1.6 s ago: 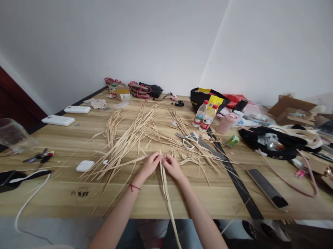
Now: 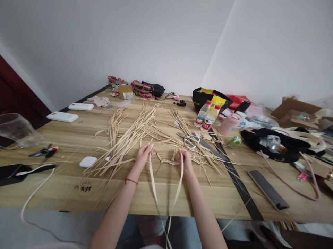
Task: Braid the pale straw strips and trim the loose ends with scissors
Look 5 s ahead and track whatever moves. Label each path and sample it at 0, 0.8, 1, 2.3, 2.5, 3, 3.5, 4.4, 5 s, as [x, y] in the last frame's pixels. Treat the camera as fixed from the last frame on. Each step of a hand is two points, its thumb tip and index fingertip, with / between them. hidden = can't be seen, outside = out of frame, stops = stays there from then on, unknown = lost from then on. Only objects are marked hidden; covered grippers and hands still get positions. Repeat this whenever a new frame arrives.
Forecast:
white-handled scissors: [189, 140] [189, 140] [189, 140] [189, 140] [189, 140] [189, 140] [189, 138] [184, 150] [180, 150]
long pale straw strip: [155, 190] [143, 163] [141, 157] [114, 139] [110, 136] stops
long pale straw strip: [178, 190] [191, 172] [187, 156] [204, 156] [209, 152] [191, 124] [165, 126] [164, 132] [160, 134]
left hand: [152, 146]/[151, 152] [124, 143]/[121, 143] [135, 145]/[132, 140] unknown
right hand: [181, 151]/[183, 158] [212, 150]/[211, 149] [213, 149]/[211, 148] [231, 158]/[228, 157] [222, 152]/[221, 152] [194, 141]/[193, 138] [188, 143]/[190, 137] [182, 154]/[181, 150] [179, 155]/[178, 152]

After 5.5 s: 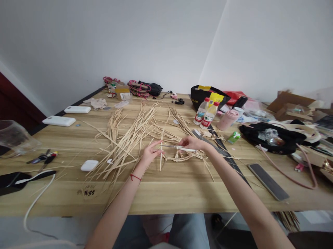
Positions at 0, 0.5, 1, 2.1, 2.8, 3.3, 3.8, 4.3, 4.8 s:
white-handled scissors: [181, 148] [191, 139] [196, 141] [191, 143] [181, 156] [169, 149] stops
braided straw piece: [183, 158] [183, 158] [182, 157] [197, 137] [190, 138] [184, 137] [184, 131] [178, 139] [171, 143]
long pale straw strip: [162, 133] [144, 129] [143, 125] [152, 127] [155, 125] [175, 128] [155, 132] [162, 125] [173, 128]
left hand: [163, 151]/[162, 141] [150, 144]/[147, 135] [136, 137]/[140, 134] [156, 145]/[156, 141] [155, 144]/[158, 142] [168, 155]/[168, 154] [165, 152]/[163, 146] [158, 146]/[158, 142] [157, 147]/[155, 145]
right hand: [180, 153]/[179, 150] [188, 143]/[188, 139] [178, 151]/[176, 148] [206, 121]/[202, 125] [222, 113]/[220, 116] [206, 128]/[204, 130] [210, 130]/[209, 133] [192, 134]/[190, 135] [186, 138]/[179, 140]

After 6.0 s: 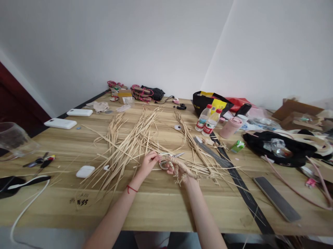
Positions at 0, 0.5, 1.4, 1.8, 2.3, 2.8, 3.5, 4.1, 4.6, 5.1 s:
braided straw piece: [180, 166] [174, 144] [183, 150] [181, 151] [181, 150] [179, 150] [187, 154] [189, 153] stops
long pale straw strip: [158, 139] [150, 136] [180, 144] [180, 144] [180, 145] [179, 143] [174, 134] [173, 141] [148, 157] [144, 165]
left hand: [161, 156]/[160, 163] [149, 149]/[151, 152] [160, 154]/[160, 159] [163, 157]/[162, 162] [160, 155]/[160, 160] [162, 156]/[163, 162] [158, 155]/[162, 149] [149, 149]/[154, 148] [126, 132]/[129, 122] [172, 156]/[170, 156]
right hand: [170, 159]/[166, 160] [168, 161]/[167, 155] [165, 158]/[170, 155] [168, 157]/[171, 154] [166, 159]/[174, 151] [168, 158]/[173, 148] [176, 154]/[180, 151] stops

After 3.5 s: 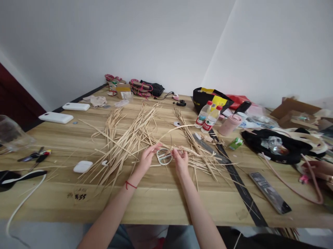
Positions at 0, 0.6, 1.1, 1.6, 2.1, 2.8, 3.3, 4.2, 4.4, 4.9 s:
long pale straw strip: [173, 130] [172, 137] [147, 153] [143, 161] [142, 162] [137, 167] stops
left hand: [157, 151]/[161, 145] [148, 145]/[153, 144] [124, 127]/[127, 117] [171, 152]/[169, 153] [168, 153]/[167, 153] [167, 152]/[165, 153] [168, 154]/[167, 154] [170, 157]/[169, 157] [170, 156]/[168, 157] [168, 156]/[164, 155]

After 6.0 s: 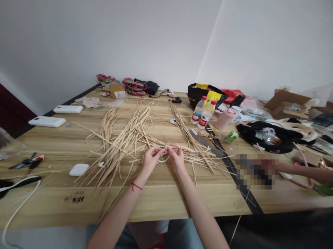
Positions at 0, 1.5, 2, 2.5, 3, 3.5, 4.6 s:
long pale straw strip: [133, 166] [150, 170] [150, 170] [150, 170] [136, 155] stops

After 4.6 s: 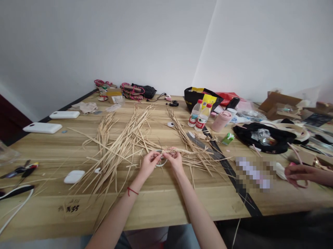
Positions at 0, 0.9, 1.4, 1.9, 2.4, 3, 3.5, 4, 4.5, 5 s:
long pale straw strip: [133, 161] [133, 162] [133, 162] [133, 162] [133, 161] [139, 149] [137, 128] [156, 165] [159, 165] [153, 158]
left hand: [162, 156]/[161, 156] [163, 156]/[162, 156] [160, 160]/[162, 158] [162, 159]/[164, 157] [165, 159]/[165, 155] [163, 156]/[166, 156] [164, 149]/[163, 151] [164, 148]/[165, 150] [155, 149]/[159, 149] [160, 155]/[165, 150]

